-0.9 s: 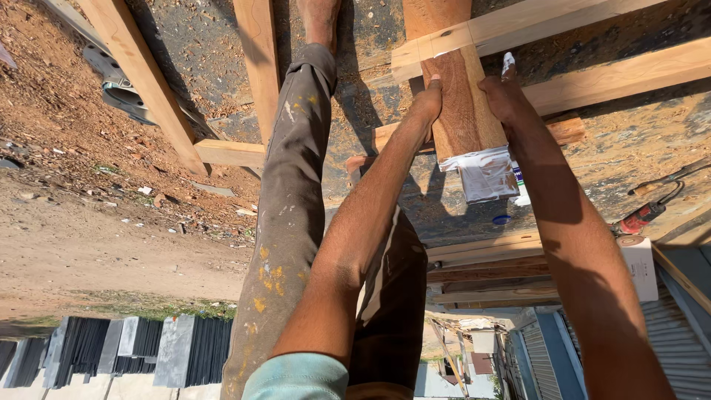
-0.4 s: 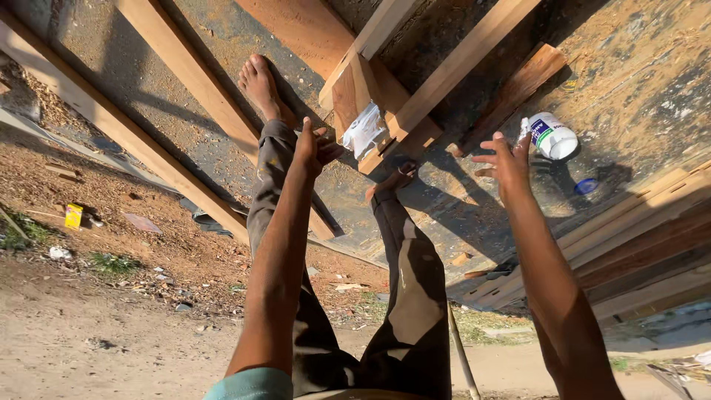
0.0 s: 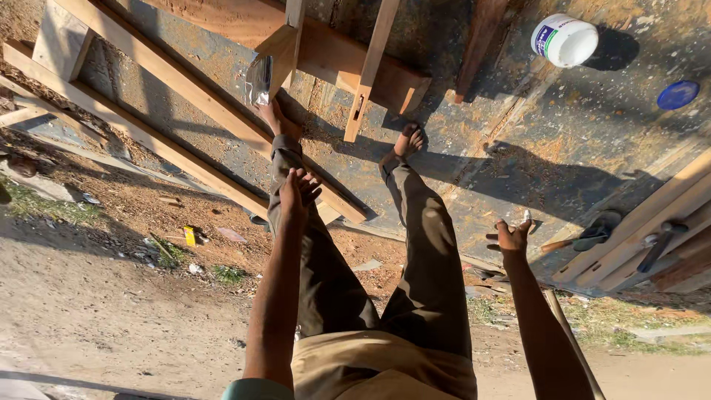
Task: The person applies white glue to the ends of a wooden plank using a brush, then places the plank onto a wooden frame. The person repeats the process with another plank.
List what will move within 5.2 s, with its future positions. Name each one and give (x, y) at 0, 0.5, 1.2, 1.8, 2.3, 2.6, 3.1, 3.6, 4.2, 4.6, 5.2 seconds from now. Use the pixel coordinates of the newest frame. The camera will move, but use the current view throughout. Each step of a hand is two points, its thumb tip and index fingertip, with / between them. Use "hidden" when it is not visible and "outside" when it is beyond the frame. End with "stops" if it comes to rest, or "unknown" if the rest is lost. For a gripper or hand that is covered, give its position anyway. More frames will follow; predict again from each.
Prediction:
white glue tub with purple label: (564, 41) (564, 41) outside outside outside outside stops
left hand: (292, 170)/(304, 169) (406, 194)/(412, 196) (441, 54)/(438, 61) outside outside outside outside outside outside outside outside
right hand: (497, 218)/(526, 212) (551, 207)/(598, 201) (546, 23)/outside outside outside outside unknown

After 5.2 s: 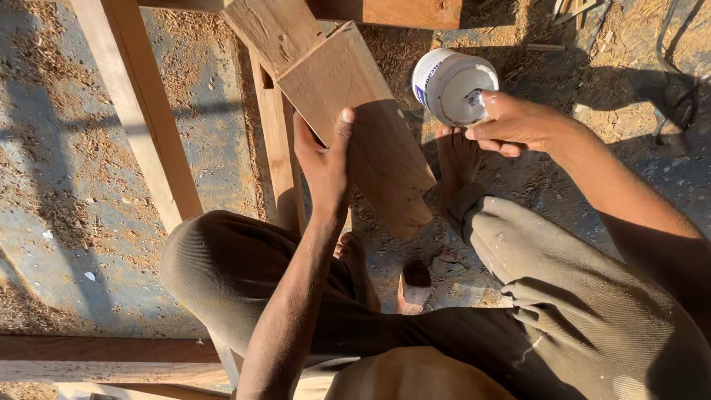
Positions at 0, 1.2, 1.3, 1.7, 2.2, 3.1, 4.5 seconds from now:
short wooden plank with tenon ends: (342, 113) (405, 166) (407, 163) (410, 166) (417, 171) (405, 181) (403, 176)
left hand: (348, 113)/(326, 99) (412, 173)/(399, 152) (412, 171)/(401, 149) (414, 180)/(402, 153) (417, 187)/(406, 161) (405, 195)/(393, 167) (400, 196)/(391, 166)
right hand: (467, 139)/(468, 124) (492, 149)/(470, 136) (495, 151)/(470, 137) (492, 159)/(477, 145) (479, 182)/(477, 171) (486, 166)/(482, 162) (483, 165)/(456, 158)

